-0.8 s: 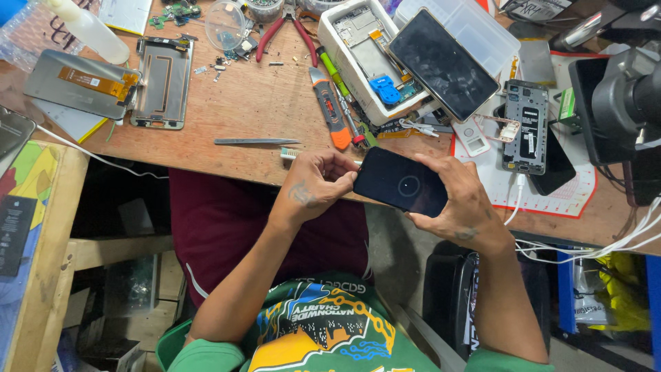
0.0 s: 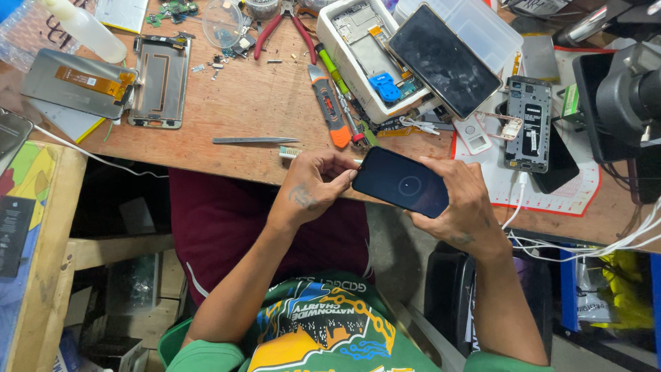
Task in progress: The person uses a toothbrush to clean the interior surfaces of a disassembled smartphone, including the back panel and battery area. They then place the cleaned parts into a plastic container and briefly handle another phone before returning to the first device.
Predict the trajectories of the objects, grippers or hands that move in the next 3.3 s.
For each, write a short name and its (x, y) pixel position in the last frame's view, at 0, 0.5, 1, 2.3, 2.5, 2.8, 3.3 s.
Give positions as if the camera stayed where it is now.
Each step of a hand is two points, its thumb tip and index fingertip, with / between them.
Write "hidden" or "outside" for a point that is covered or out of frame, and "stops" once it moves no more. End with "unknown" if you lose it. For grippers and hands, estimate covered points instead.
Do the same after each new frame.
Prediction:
black smartphone with a circle on its screen: (401, 182) (401, 182) (401, 180) (406, 163) (403, 165) stops
left hand: (356, 173)/(359, 170) (355, 174)/(355, 171) (355, 180)/(359, 168) (332, 167)/(332, 158) (330, 165)/(330, 160) (330, 162)/(329, 154) (330, 162)/(328, 154)
right hand: (412, 209)/(423, 158) (411, 212)/(421, 158) (410, 209)/(417, 154) (410, 200)/(424, 145) stops

